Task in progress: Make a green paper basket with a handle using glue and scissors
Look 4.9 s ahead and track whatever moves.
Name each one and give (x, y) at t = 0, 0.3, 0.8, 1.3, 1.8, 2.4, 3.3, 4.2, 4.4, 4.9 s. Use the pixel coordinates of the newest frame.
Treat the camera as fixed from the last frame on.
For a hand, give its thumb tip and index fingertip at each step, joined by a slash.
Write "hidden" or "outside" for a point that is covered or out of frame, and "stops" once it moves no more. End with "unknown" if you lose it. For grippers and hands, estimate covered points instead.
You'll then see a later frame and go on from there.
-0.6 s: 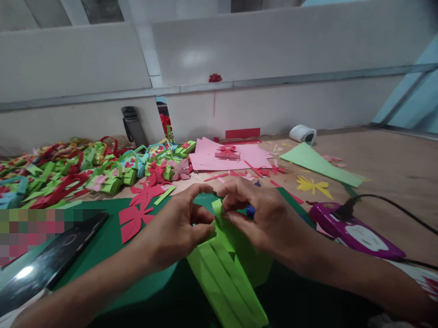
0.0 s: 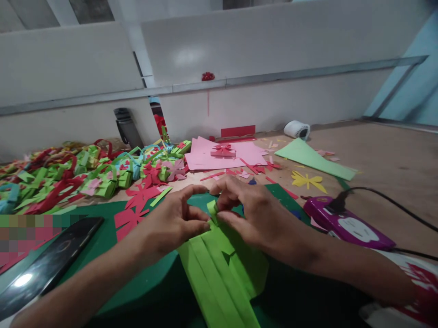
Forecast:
green paper basket with handle: (222, 261) (225, 264) (223, 261) (222, 260) (222, 256) (221, 254) (214, 249) (211, 242) (208, 239) (206, 240)
left hand: (217, 227)/(212, 192) (219, 224)/(214, 195) (219, 228)/(216, 199) (219, 227)/(216, 196) (216, 222)/(213, 187) (211, 218)/(208, 181) (202, 203)/(198, 185) (206, 212)/(201, 216) (195, 203)/(193, 204) (194, 201)/(207, 199)
right hand: (224, 212)/(208, 196) (225, 215)/(214, 202) (225, 214)/(213, 202) (225, 215)/(211, 201) (221, 203)/(214, 190) (212, 219)/(218, 221) (210, 210)/(208, 218) (211, 205)/(212, 215) (208, 204)/(209, 215) (206, 207)/(207, 219)

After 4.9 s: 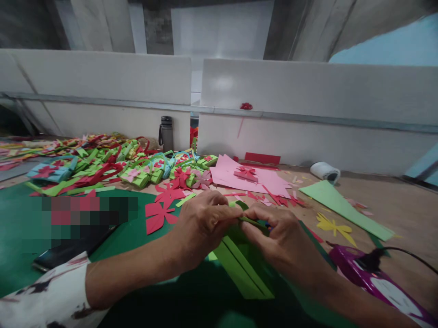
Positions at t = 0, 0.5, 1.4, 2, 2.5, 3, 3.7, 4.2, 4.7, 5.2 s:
green paper basket with handle: (242, 251) (242, 251) (242, 251) (241, 243) (243, 245) (249, 246) (248, 233) (242, 232) (244, 239) (238, 232)
left hand: (237, 214)/(245, 216) (236, 215)/(243, 219) (235, 217)/(240, 225) (227, 221)/(232, 230) (229, 221)/(231, 229) (228, 221)/(227, 230) (224, 205)/(214, 216) (221, 209)/(210, 220) (220, 217)/(210, 225) (220, 210)/(214, 213)
right hand: (245, 222)/(244, 234) (243, 222)/(243, 233) (244, 222)/(241, 232) (245, 217)/(243, 231) (251, 218)/(249, 232) (246, 222)/(244, 227) (286, 188)/(282, 195) (262, 218)/(272, 234) (264, 221)/(273, 240) (270, 212)/(268, 227)

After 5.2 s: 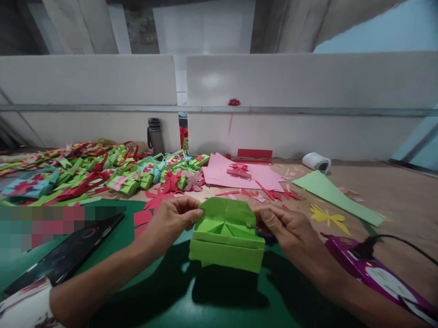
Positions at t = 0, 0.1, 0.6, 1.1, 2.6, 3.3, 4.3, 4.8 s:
green paper basket with handle: (227, 234) (227, 233) (230, 239) (237, 263) (224, 253) (224, 252) (224, 225) (227, 232)
left hand: (207, 213)/(201, 217) (208, 211)/(202, 215) (214, 218)/(209, 223) (225, 238)/(227, 238) (221, 228)/(224, 234) (221, 225)/(218, 241) (207, 202)/(204, 215) (210, 211)/(207, 227)
right hand: (259, 210)/(258, 226) (263, 206)/(262, 219) (261, 200)/(257, 204) (231, 228)/(233, 236) (241, 238)/(216, 229) (242, 239)/(215, 227) (253, 222)/(241, 206) (250, 230)/(229, 209)

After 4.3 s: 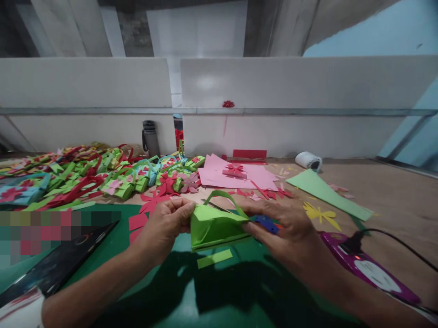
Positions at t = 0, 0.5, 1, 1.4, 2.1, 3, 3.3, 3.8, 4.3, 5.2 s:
green paper basket with handle: (219, 225) (222, 233) (223, 234) (223, 234) (225, 232) (232, 240) (234, 247) (231, 243) stops
left hand: (201, 203)/(199, 216) (205, 212)/(202, 228) (201, 209)/(197, 224) (201, 210)/(195, 226) (201, 212)/(201, 224) (221, 224)/(217, 236) (227, 226)/(220, 238) (221, 225)/(219, 236) (221, 226)/(231, 232) (232, 229)/(231, 220)
right hand: (246, 221)/(235, 206) (244, 229)/(224, 210) (249, 217)/(229, 201) (251, 221)/(232, 216) (238, 221)/(229, 216) (244, 220)/(248, 240) (239, 225)/(235, 238) (238, 226)/(235, 237) (233, 232)/(228, 240) (235, 225)/(237, 238)

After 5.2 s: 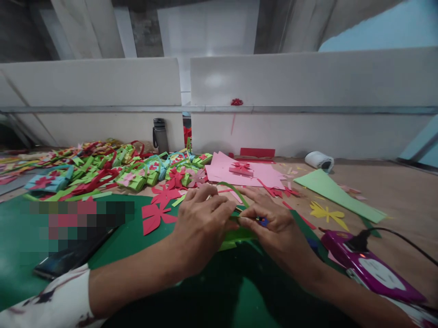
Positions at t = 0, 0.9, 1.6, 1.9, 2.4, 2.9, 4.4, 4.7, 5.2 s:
left hand: (237, 219)/(236, 211) (235, 219)/(233, 227) (227, 218)/(230, 230) (235, 223)/(240, 227) (226, 217)/(228, 228) (219, 213)/(218, 227) (231, 224)/(238, 234) (223, 220)/(228, 230) (226, 209)/(219, 226)
right hand: (240, 216)/(241, 228) (249, 214)/(243, 224) (249, 217)/(249, 232) (254, 214)/(245, 226) (260, 220)/(253, 232) (257, 216)/(251, 227) (251, 225)/(244, 233) (257, 222)/(253, 234) (245, 217)/(253, 231)

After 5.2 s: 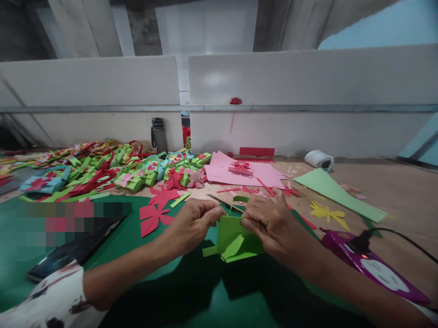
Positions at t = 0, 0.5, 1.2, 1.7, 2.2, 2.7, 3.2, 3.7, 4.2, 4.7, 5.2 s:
green paper basket with handle: (238, 238) (239, 243) (241, 241) (240, 242) (239, 244) (239, 245) (239, 240) (239, 237) (242, 232) (235, 224) (228, 219)
left hand: (225, 209)/(218, 228) (235, 222)/(231, 234) (236, 223)/(235, 234) (226, 229)/(231, 236) (212, 240)/(227, 241) (217, 233)/(223, 237) (224, 228)/(224, 232) (231, 214)/(229, 220) (232, 216)/(225, 227) (226, 216)/(219, 219) (220, 207)/(215, 214)
right hand: (245, 218)/(252, 233) (237, 225)/(245, 236) (251, 229)/(251, 239) (256, 232)/(250, 240) (251, 231)/(249, 243) (248, 230)/(249, 241) (247, 227)/(249, 239) (244, 224)/(247, 236) (245, 211)/(254, 229) (252, 212)/(243, 209) (254, 211)/(240, 198)

